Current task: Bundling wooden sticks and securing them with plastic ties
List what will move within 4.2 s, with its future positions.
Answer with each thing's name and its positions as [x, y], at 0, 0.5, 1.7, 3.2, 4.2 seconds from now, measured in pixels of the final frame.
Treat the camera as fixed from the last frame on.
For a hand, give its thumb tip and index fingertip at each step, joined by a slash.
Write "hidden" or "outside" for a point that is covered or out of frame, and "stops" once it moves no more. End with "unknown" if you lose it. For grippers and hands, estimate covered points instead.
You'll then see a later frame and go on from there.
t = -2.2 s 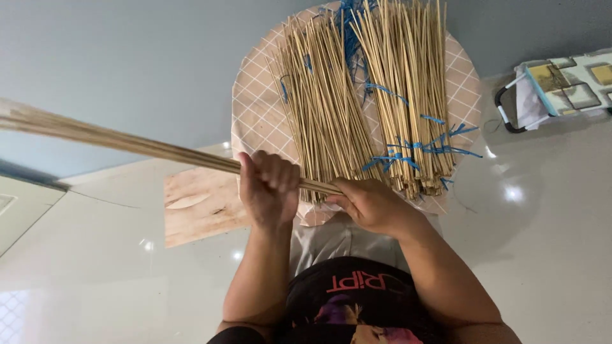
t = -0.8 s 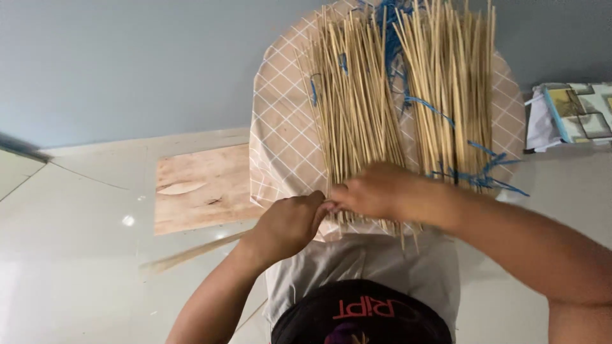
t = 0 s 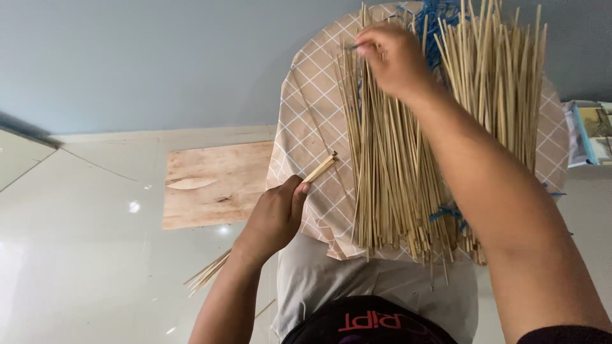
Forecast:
bundle of wooden sticks: [260, 222] [351, 263] [389, 304] [357, 263] [450, 154]
blue plastic tie: [352, 47] [458, 152] [500, 318] [448, 264] [478, 261]
left hand: [305, 186]/[297, 204] [422, 255]/[404, 242] [477, 324]/[491, 303] [455, 269]/[438, 255] [485, 277]/[499, 262]
right hand: [361, 48]/[356, 45] [475, 162]/[474, 132] [498, 271]/[489, 268] [454, 279]/[444, 272] [467, 256]/[463, 256]

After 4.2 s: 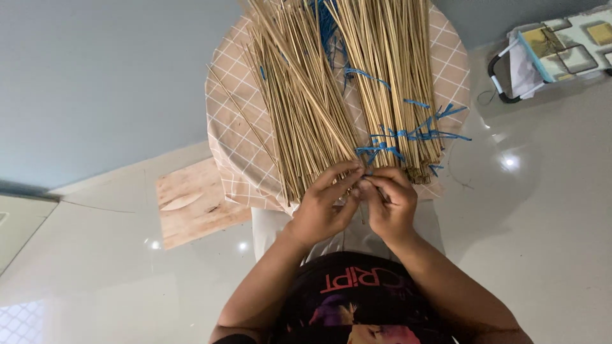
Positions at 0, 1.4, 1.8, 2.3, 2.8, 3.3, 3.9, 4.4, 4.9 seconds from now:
bundle of wooden sticks: [311, 94] [317, 123] [316, 134] [315, 134] [316, 132] [317, 130] [260, 105] [172, 82] [268, 88]
blue plastic tie: [362, 178] [348, 170] [342, 192] [345, 192] [343, 191] [347, 183] [313, 199] [337, 196] [359, 193]
left hand: [360, 186]/[366, 170] [348, 178]/[349, 172] [340, 191]/[330, 175] [342, 195]/[342, 200] [340, 190]/[346, 187] [333, 181]/[337, 185] [299, 166]/[307, 156] [236, 135]/[234, 137] [296, 184]/[300, 150]
right hand: [363, 179]/[360, 180] [348, 179]/[344, 170] [350, 191]/[345, 188] [352, 190]/[343, 184] [350, 188]/[342, 185] [372, 184]/[378, 188] [395, 214]/[394, 199] [376, 213]/[373, 201] [375, 202]/[359, 204]

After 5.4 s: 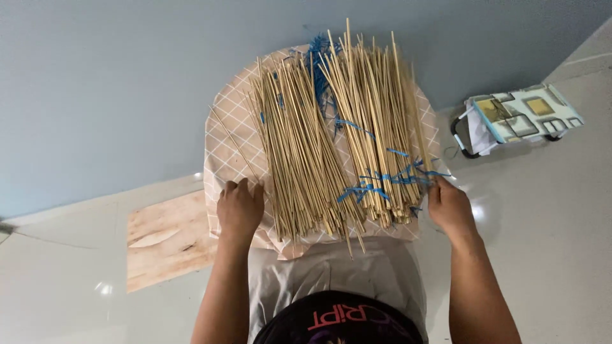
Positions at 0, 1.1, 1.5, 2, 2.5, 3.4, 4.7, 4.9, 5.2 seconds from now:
bundle of wooden sticks: hidden [238, 105] [282, 116] [329, 140] [387, 111] [357, 121] [355, 132] [387, 130] [384, 120]
left hand: [261, 187]/[247, 182] [241, 189]/[249, 177] [316, 215]/[316, 211] [327, 225]/[327, 215] [279, 194]/[264, 182] [257, 187]/[268, 185] [317, 226]/[324, 230] [298, 218]/[314, 218] [316, 229]/[324, 219]
right hand: [433, 184]/[428, 181] [457, 185]/[455, 187] [319, 250]/[310, 255] [330, 229]/[316, 234] [374, 202]/[359, 198] [350, 203]/[337, 197] [321, 209]/[317, 207] [343, 196]/[333, 200] [341, 205]/[335, 208]

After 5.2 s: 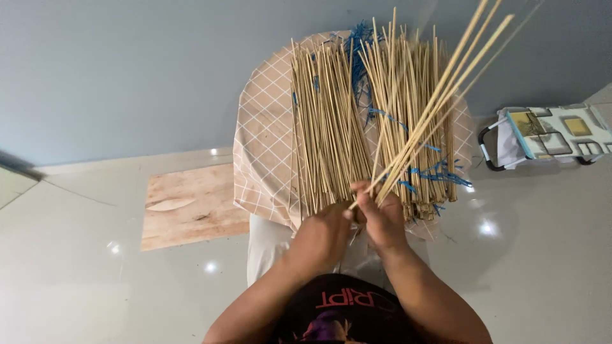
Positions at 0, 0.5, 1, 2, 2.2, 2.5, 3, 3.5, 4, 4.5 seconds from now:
bundle of wooden sticks: [430, 115] [476, 141] [440, 110] [463, 128] [422, 116] [458, 125] [473, 129] [462, 136] [471, 140] [436, 109]
left hand: [347, 211]/[354, 204] [291, 186]/[283, 192] [288, 169]/[284, 170] [257, 181]/[270, 188] [323, 212]/[330, 217] [331, 206]/[341, 212] [336, 212]/[347, 213] [348, 217]/[350, 212] [295, 172]/[292, 172] [311, 174]/[302, 169]
right hand: [372, 193]/[364, 196] [413, 144]/[403, 161] [376, 160]/[364, 177] [375, 181]/[364, 191] [349, 187]/[338, 181] [372, 180]/[351, 180] [357, 188]/[350, 185] [376, 192]/[362, 195] [427, 135]/[414, 151] [374, 155]/[362, 174]

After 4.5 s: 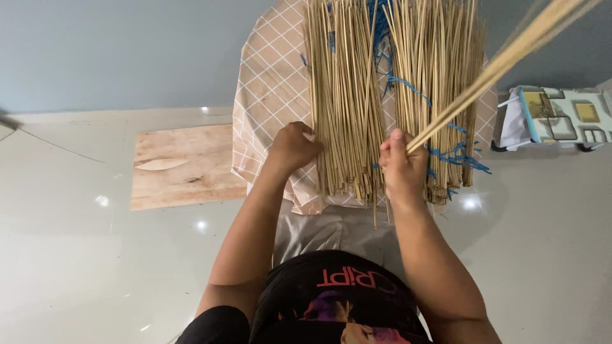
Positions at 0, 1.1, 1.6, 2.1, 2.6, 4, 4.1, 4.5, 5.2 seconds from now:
bundle of wooden sticks: [483, 81] [545, 90] [541, 92] [555, 111] [509, 94] [194, 15] [200, 3] [245, 17] [180, 26]
left hand: [321, 144]/[310, 138] [347, 174]/[361, 180] [362, 186]/[371, 184] [342, 172]/[354, 159] [360, 195]/[343, 141] [301, 104]/[304, 135] [303, 106]/[305, 136] [326, 126]/[319, 132] [292, 99]/[289, 119]
right hand: [399, 131]/[383, 151] [386, 156]/[372, 158] [385, 161]/[380, 174] [405, 162]/[392, 158] [393, 156]/[386, 159] [364, 151]/[369, 145] [366, 146]/[369, 144] [375, 149]/[378, 129] [350, 171]/[348, 156]

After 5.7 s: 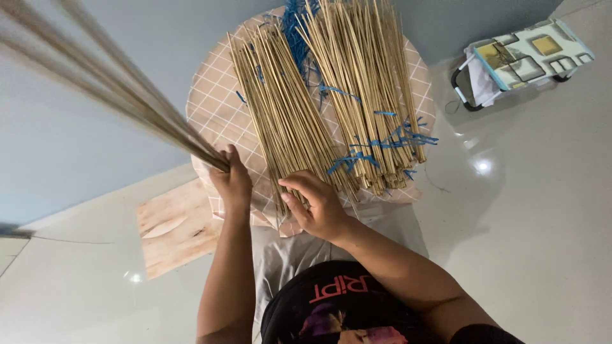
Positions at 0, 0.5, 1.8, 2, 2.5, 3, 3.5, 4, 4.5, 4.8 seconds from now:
bundle of wooden sticks: [129, 100] [230, 74] [127, 100] [60, 188] [143, 85] [123, 216] [93, 197] [116, 229] [111, 207] [216, 119]
left hand: [226, 149]/[236, 170] [256, 155]/[251, 170] [253, 178]/[272, 189] [213, 169]/[247, 186] [233, 148]/[241, 172] [244, 191]/[270, 200] [225, 203]/[255, 215] [216, 204]/[245, 223] [227, 211]/[251, 236] [260, 256]/[255, 225]
right hand: [284, 195]/[278, 183] [302, 182]/[295, 176] [274, 218]/[275, 225] [285, 208]/[281, 199] [293, 205]/[285, 191] [283, 216]/[287, 206] [281, 234]/[284, 230] [310, 197]/[297, 175] [269, 243]/[270, 238] [299, 211]/[302, 211]

